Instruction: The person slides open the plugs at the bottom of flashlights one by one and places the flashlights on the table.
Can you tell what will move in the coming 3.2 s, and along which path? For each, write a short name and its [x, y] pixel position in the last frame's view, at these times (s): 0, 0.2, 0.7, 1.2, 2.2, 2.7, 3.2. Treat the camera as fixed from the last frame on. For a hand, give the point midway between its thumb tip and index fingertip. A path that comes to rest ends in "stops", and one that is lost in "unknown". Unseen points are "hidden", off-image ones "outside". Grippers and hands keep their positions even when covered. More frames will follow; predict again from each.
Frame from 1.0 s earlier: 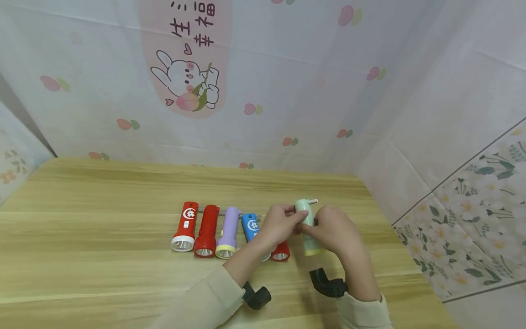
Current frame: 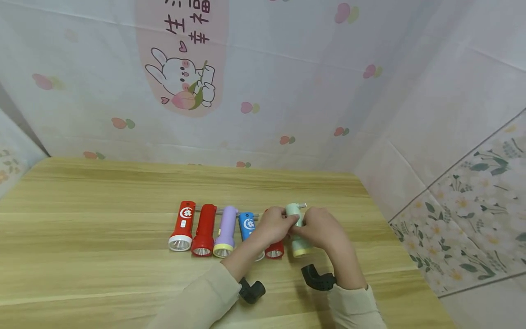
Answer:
left hand: [300, 219] [296, 220] [293, 225] stops
right hand: [302, 232] [299, 234] [299, 235] [299, 236] [294, 237] [294, 240] [295, 251]

